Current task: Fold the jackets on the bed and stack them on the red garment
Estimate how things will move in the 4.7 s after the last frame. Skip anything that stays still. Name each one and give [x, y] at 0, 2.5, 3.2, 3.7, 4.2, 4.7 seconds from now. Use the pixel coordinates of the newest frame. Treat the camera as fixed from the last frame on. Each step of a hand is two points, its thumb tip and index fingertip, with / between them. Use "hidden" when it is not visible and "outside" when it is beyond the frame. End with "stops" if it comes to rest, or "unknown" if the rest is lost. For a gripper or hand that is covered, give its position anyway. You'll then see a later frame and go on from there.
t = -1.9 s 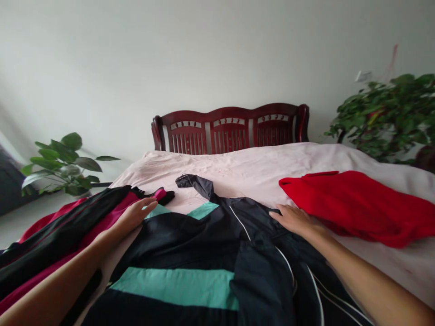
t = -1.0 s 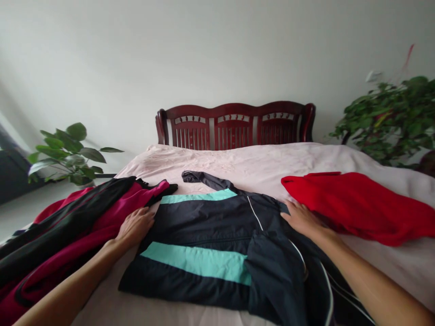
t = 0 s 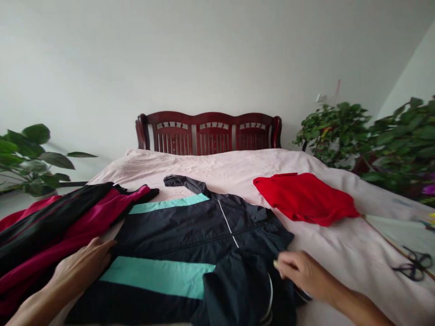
navy jacket with teal panels: [200, 244] [198, 236] [191, 233] [200, 237] [200, 237] [202, 245]
left hand: [116, 249]/[118, 243] [201, 216]/[208, 207] [151, 199]/[151, 200] [138, 208]/[137, 202] [154, 225]/[157, 214] [142, 252]/[145, 236]
right hand: [275, 260]/[283, 276] [273, 176]/[256, 171] [250, 145]/[252, 137] [219, 216]/[217, 206] [230, 221]/[227, 210] [272, 238]/[268, 228]

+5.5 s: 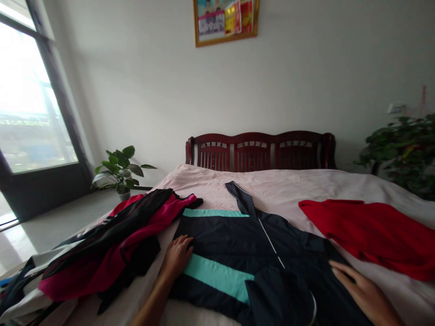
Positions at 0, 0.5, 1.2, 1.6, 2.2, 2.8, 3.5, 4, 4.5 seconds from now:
left hand: [190, 246]/[192, 238] [190, 246]/[193, 239] [189, 246]/[191, 240] [190, 246]/[192, 240] [194, 248]/[196, 245] [195, 250]/[193, 259] [181, 215]/[187, 217] [174, 211]/[180, 209] unknown
right hand: [334, 269]/[329, 264] [336, 268]/[329, 265] [336, 269]/[327, 264] [335, 269]/[327, 264] [336, 269]/[328, 265] [335, 269]/[329, 265] [338, 270]/[330, 267] [339, 277]/[332, 268] [337, 271]/[329, 266]

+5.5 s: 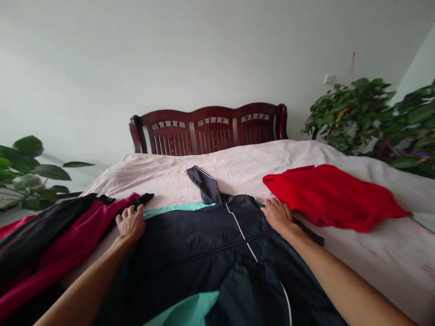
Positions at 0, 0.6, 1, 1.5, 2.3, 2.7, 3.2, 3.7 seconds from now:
navy jacket with teal panels: [211, 254] [205, 258] [206, 272] stops
left hand: [141, 213]/[143, 206] [139, 272]/[144, 250] [127, 288]/[133, 262] [114, 294]/[122, 271] [112, 295]/[120, 274] stops
right hand: [264, 207]/[266, 205] [263, 251]/[257, 232] [286, 265]/[277, 245] [303, 264]/[293, 249] stops

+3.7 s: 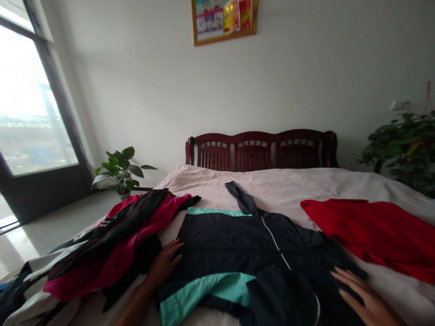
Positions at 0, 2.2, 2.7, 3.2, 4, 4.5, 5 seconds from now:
navy jacket with teal panels: [250, 254] [247, 272] [245, 269] [242, 265] [246, 260] stops
right hand: [338, 287]/[329, 273] [333, 257]/[321, 243] [306, 267]/[297, 264] [296, 229]/[298, 227] [281, 233]/[282, 223] [287, 239]/[288, 230] [288, 237]/[286, 230]

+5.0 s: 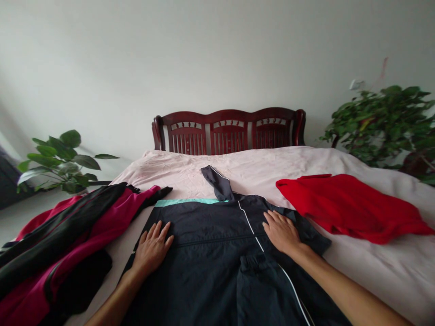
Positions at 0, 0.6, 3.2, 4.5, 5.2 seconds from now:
left hand: [170, 236]/[169, 223] [170, 236]/[169, 223] [178, 221]/[183, 212] [168, 260]/[169, 241] [149, 276]/[153, 254]
right hand: [266, 221]/[264, 214] [214, 198]/[213, 198] unknown

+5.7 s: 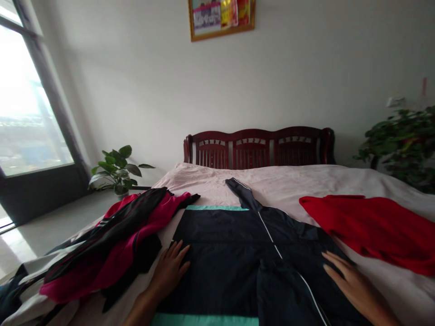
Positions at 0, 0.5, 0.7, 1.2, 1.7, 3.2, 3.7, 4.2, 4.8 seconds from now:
navy jacket with teal panels: [246, 254] [246, 254] [246, 254] [246, 254] [246, 254] [247, 259] [237, 259] [239, 255] [243, 249]
right hand: [326, 265]/[322, 254] [328, 268]/[322, 260] [327, 266]/[322, 262] [326, 264]/[321, 255] [333, 264]/[322, 255] [301, 282]/[306, 288] [302, 265]/[307, 274] [307, 250]/[300, 249] [311, 263]/[309, 259]

